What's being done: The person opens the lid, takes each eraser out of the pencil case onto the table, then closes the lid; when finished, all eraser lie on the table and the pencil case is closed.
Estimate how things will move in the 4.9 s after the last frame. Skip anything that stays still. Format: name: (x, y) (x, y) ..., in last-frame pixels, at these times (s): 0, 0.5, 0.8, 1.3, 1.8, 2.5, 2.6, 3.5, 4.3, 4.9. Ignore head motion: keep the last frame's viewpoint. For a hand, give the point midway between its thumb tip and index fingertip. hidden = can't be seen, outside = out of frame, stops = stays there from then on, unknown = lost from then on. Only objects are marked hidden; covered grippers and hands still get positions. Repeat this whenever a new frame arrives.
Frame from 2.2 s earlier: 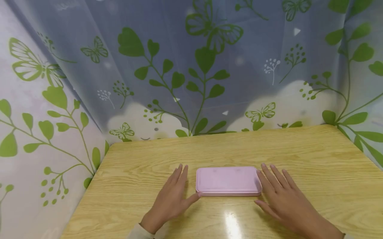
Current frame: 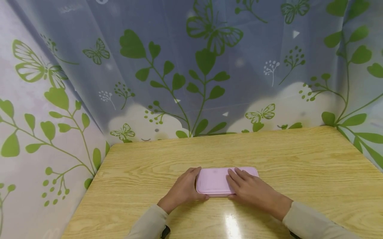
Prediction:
right hand: (226, 183) (226, 183) (226, 184) (226, 183) (226, 183) (227, 184) (227, 184) (234, 174) (252, 163) (251, 154)

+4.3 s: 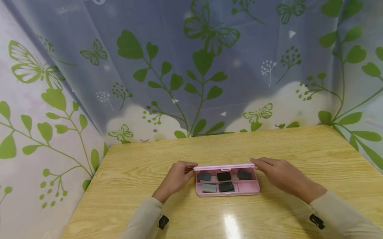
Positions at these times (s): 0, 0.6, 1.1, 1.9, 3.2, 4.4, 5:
pink pencil case: (227, 178) (227, 175) (226, 172) stops
blue eraser: (244, 175) (244, 175) (244, 175) (244, 175) (243, 174) (261, 163) (279, 160)
right hand: (251, 162) (249, 153) (250, 147) (250, 156) (238, 173) (253, 163) (270, 160)

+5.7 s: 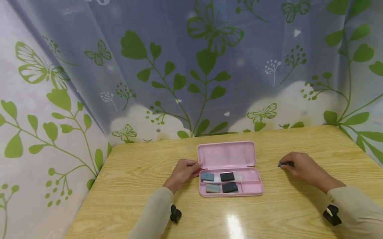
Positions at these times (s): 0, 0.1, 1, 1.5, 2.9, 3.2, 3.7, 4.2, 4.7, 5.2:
black eraser: (227, 177) (227, 177) (227, 177) (227, 177) (230, 174) (238, 172) (257, 171) (273, 170) (280, 173) (281, 174)
right hand: (276, 163) (276, 163) (259, 164) (240, 170) (233, 172) (241, 170) (259, 171) (273, 170) (281, 173) (282, 174)

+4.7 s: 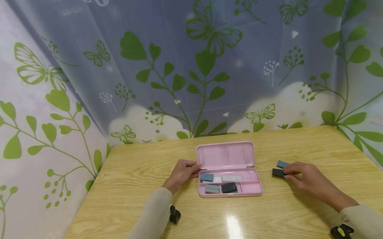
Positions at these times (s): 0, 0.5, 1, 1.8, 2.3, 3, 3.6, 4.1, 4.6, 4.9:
black eraser: (229, 188) (229, 188) (229, 188) (229, 188) (229, 188) (228, 188) (232, 187) (246, 179) (267, 173) (279, 170)
right hand: (279, 173) (280, 174) (278, 173) (248, 179) (233, 184) (231, 185) (234, 184) (248, 177) (267, 174) (280, 171)

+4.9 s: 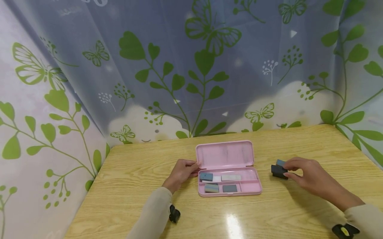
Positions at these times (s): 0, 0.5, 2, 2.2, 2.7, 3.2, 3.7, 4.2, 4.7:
black eraser: (278, 169) (293, 168) (303, 172) stops
right hand: (279, 170) (293, 170) (298, 170) (291, 168) (267, 166) (247, 170) (236, 173) stops

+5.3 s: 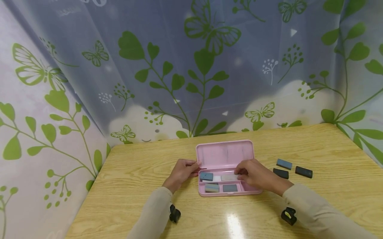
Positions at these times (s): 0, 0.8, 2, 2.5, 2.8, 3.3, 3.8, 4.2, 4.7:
long white eraser: (231, 177) (237, 176) (273, 174) (288, 179) (292, 182) stops
right hand: (234, 173) (240, 171) (275, 171) (288, 175) (293, 178) (297, 181) (296, 179) (295, 177) (282, 173)

